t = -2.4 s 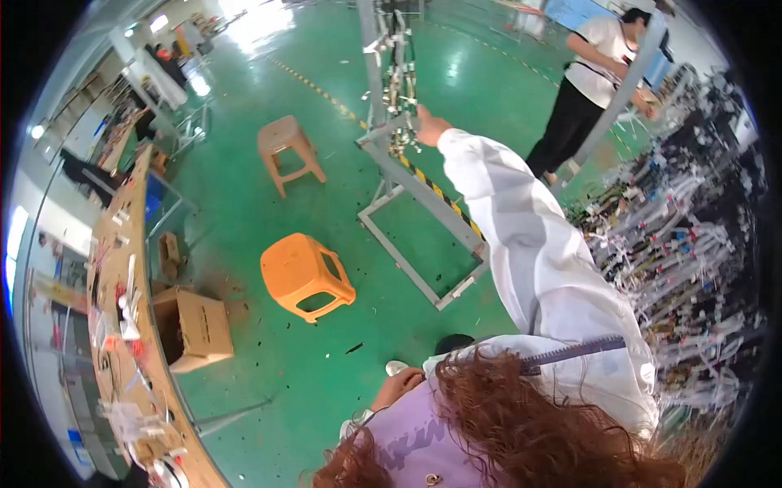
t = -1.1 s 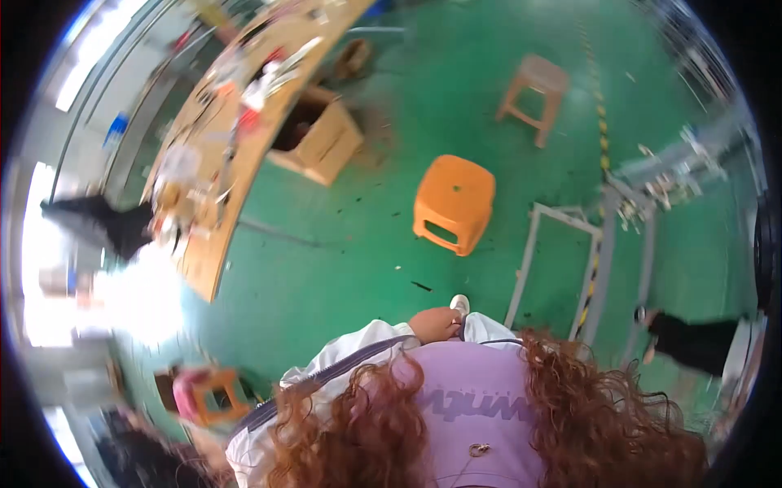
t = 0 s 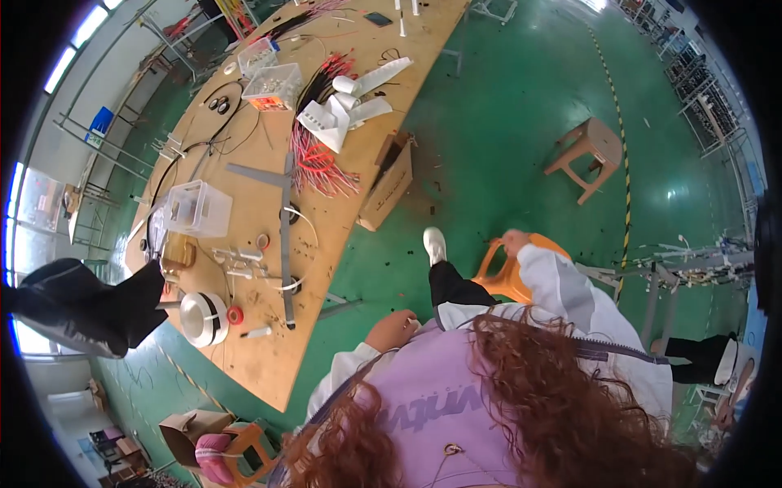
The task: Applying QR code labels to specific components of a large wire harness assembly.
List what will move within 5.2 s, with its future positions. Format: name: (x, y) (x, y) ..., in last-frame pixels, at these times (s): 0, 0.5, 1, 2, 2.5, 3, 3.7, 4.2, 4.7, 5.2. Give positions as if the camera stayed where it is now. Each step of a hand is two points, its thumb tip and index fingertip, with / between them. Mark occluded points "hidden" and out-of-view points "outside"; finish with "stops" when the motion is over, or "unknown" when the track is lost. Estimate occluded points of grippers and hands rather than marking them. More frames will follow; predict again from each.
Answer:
roll of white printed labels: (346, 85) (341, 67) (342, 71) (352, 65) (352, 61) (253, 128) (235, 149) (250, 138) (236, 174) (251, 141)
short white strip of text labels: (370, 110) (370, 110) (370, 110) (370, 110) (370, 110) (359, 101) (373, 125) (360, 98) (323, 120) (316, 105)
left hand: (413, 326)/(411, 322) (377, 220)/(372, 218) (369, 199)/(367, 196) (371, 174)/(369, 173) (365, 157)/(363, 156) (247, 124)/(246, 130) (227, 144)/(226, 151) (233, 140)/(237, 140) (217, 172)/(216, 172) (254, 153)/(262, 145)
right hand: (502, 239)/(502, 240) (344, 97)/(356, 85) (346, 103)/(351, 88) (353, 97)/(353, 85) (352, 96)/(351, 84) (349, 103)/(346, 96) (374, 111)/(377, 111) (358, 75)/(362, 76) (317, 100)/(323, 102) (309, 82)/(316, 85)

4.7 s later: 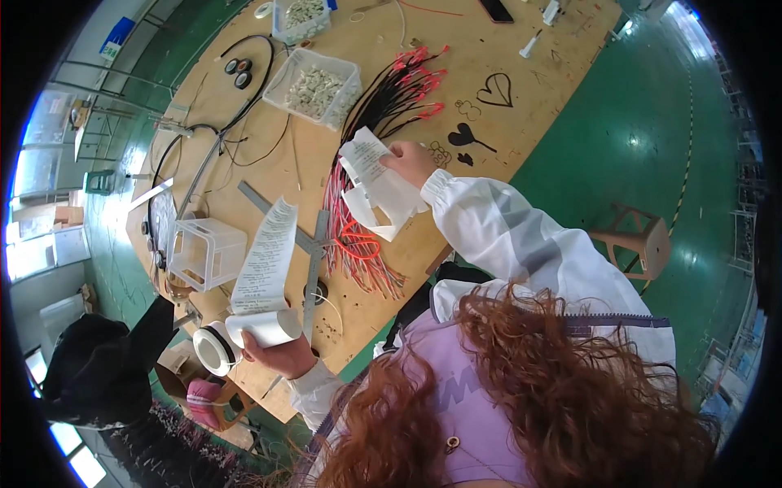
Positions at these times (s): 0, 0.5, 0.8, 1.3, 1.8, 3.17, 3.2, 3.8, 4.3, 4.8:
roll of white printed labels: (263, 327) (286, 334) (313, 314) (324, 354) (312, 370) (692, 317) (693, 318) (713, 342) (727, 317) (707, 362)
short white strip of text labels: (381, 177) (377, 179) (379, 223) (377, 301) (362, 316) (682, 322) (682, 324) (698, 354) (727, 318) (697, 372)
white QR code label sheet: (367, 212) (367, 212) (367, 212) (367, 212) (355, 177) (579, 369) (579, 369) (611, 402) (614, 425) (616, 420)
gray metal wire harness rack: (661, 368) (661, 368) (661, 368) (661, 368) (661, 368) (661, 368) (661, 368) (661, 368) (645, 450) (627, 440)
left hand: (240, 336)/(234, 310) (293, 358)/(298, 322) (327, 342)/(335, 283) (329, 379)/(349, 331) (306, 387)/(319, 341) (701, 320)/(691, 315) (702, 321)/(692, 316) (715, 345)/(710, 348) (730, 321)/(729, 315) (708, 366)/(705, 368)
right hand: (381, 162)/(388, 161) (375, 165)/(385, 165) (368, 210)/(379, 199) (386, 218)/(387, 214) (351, 150)/(359, 148) (599, 381)/(594, 384) (599, 381)/(594, 384) (630, 420)/(622, 424) (632, 445)/(622, 448) (636, 435)/(628, 440)

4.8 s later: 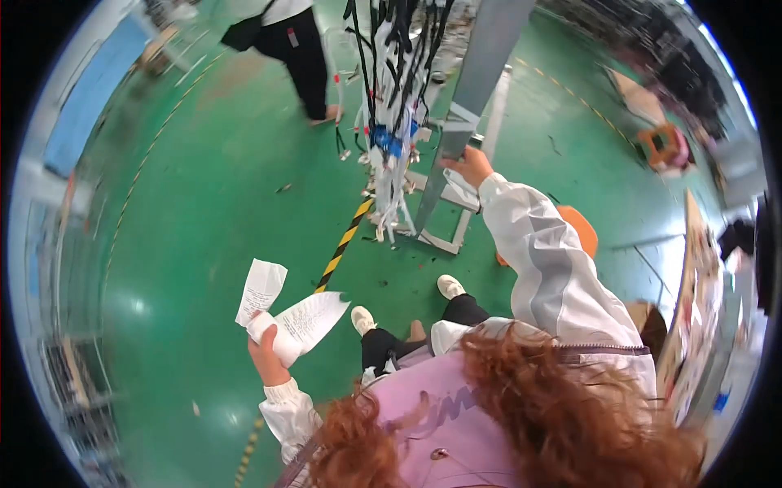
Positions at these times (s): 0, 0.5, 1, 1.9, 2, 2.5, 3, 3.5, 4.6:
roll of white printed labels: (275, 337) (279, 335) (276, 336) (282, 326) (278, 326) (283, 353) (378, 320) (531, 214) (512, 231)
short white strip of text labels: (260, 290) (282, 291) (286, 292) (296, 293) (293, 294) (319, 340) (384, 353) (519, 193) (529, 250)
white QR code label sheet: (459, 189) (507, 278) hidden hidden hidden (391, 362) (439, 360) (470, 381) (469, 325)
gray metal wire harness rack: (446, 152) (452, 207) (437, 233) (372, 238) (365, 239) (364, 177) stops
left hand: (271, 332)/(257, 316) (280, 324)/(276, 308) (278, 325)/(278, 309) (286, 317)/(288, 303) (281, 317)/(284, 302) (283, 357)/(300, 336) (389, 310)/(398, 304) (532, 218)/(532, 200) (479, 308)/(480, 294)
right hand: (442, 166)/(446, 154) (501, 226)/(504, 218) (533, 258)/(538, 248) (379, 238)/(388, 217) (374, 234)/(384, 213) (384, 353)/(389, 324) (471, 349)/(467, 344) (473, 383)/(471, 378) (487, 307)/(479, 306)

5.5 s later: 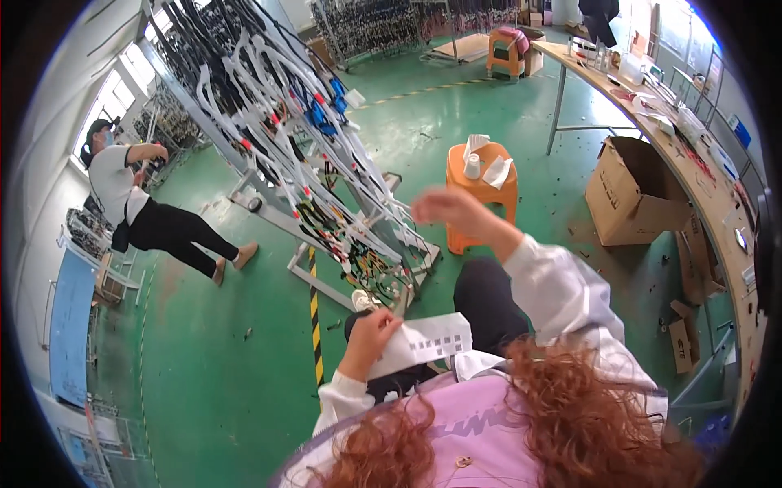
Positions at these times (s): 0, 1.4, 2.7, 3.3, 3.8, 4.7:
white QR code label sheet: (424, 343) (374, 294) (372, 261) (381, 248) (365, 208) (399, 194)
harness branch with blue and white connectors: (342, 100) (384, 106) (389, 89) (377, 110) (369, 117) (337, 112)
left hand: (401, 323)/(394, 325) (392, 250)/(365, 206) (374, 189)/(334, 149) (373, 182)/(363, 151) (332, 117)/(350, 123) (350, 117)/(365, 116)
right hand: (424, 214)/(419, 212) (358, 72)/(367, 92) (391, 77)/(372, 76) (392, 126)/(378, 69) (397, 131)/(375, 68) (391, 182)/(388, 175)

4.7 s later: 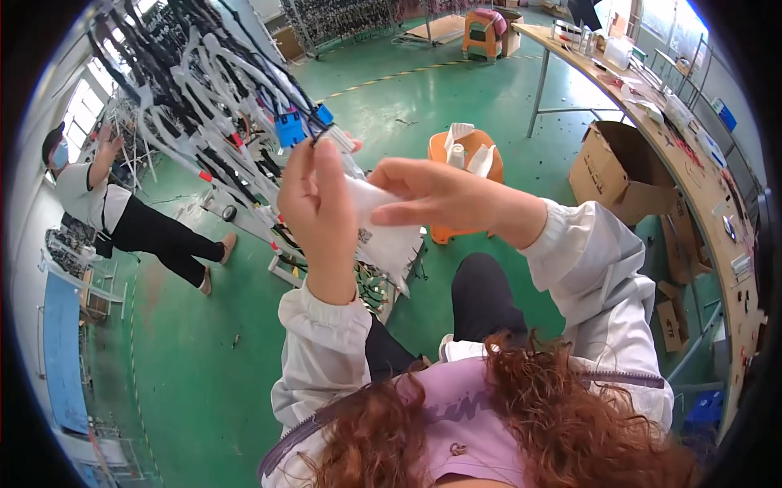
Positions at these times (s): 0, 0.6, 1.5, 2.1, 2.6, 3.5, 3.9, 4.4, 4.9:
white QR code label sheet: (386, 232) (383, 175) (374, 221) (365, 223) (364, 273) (361, 273) (358, 273) (349, 241) (344, 230)
harness branch with blue and white connectors: (305, 134) (322, 160) (308, 174) (307, 169) (311, 175) (317, 174) (314, 175) (298, 168) (281, 176)
small QR code sticker: hidden (366, 142) (338, 168) (350, 141) (319, 191) (333, 193) (331, 194) hidden hidden
left hand: (322, 144)/(340, 139) (339, 186)/(342, 155) (323, 199)/(313, 166) (315, 190)/(323, 167) (335, 200)/(326, 217) (344, 213)/(329, 221) (340, 215)/(324, 220) (300, 187)/(319, 188) (300, 191)/(308, 189)
right hand: (377, 217)/(371, 203) (400, 168)/(390, 135) (360, 172)/(360, 163) (353, 146)/(357, 146) (356, 188)/(344, 191) (367, 188)/(341, 197) (367, 190)/(341, 195) (334, 176)/(328, 147) (350, 121)/(347, 139)

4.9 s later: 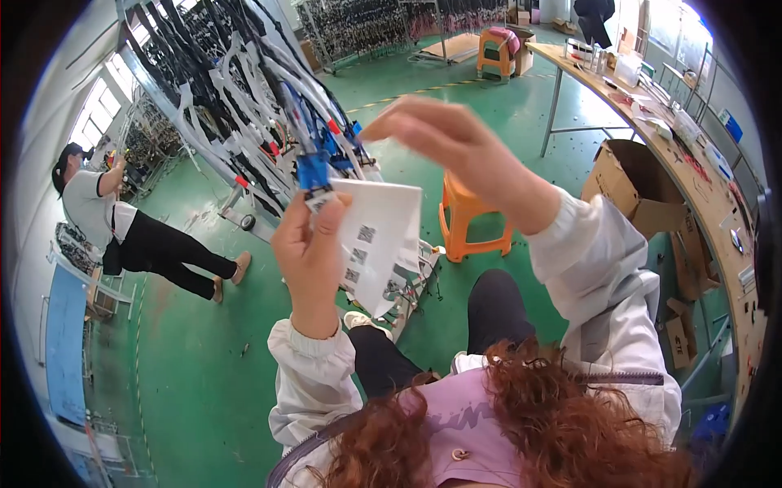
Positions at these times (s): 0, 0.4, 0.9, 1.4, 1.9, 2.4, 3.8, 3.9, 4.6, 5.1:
white QR code label sheet: (376, 242) (367, 229) (269, 326) (264, 359) (291, 331) (331, 274) (385, 267) (385, 267) (393, 278) (401, 278)
harness branch with blue and white connectors: (316, 187) (285, 196) (213, 246) (203, 276) (239, 251) (290, 191) hidden hidden hidden hidden
harness branch with blue and white connectors: hidden hidden hidden (338, 160) (331, 163) (365, 193) (334, 209) (334, 210) (343, 210) (351, 207)
left hand: (336, 202)/(342, 201) (309, 207)/(322, 207) (202, 273)/(219, 280) (190, 303)/(204, 298) (235, 275)/(256, 282) (295, 211)/(310, 213) (330, 235)/(335, 222) (332, 235)/(336, 222) (344, 239)/(339, 220) (354, 235)/(346, 220)
right hand: (390, 138)/(384, 155) (400, 216)/(421, 183) (378, 152)/(373, 147) (321, 130)/(321, 117) (298, 144)/(308, 133) (332, 138)/(334, 157) (406, 268)/(405, 258) (407, 267)/(406, 259) (413, 259)/(411, 254) (417, 268)/(417, 254)

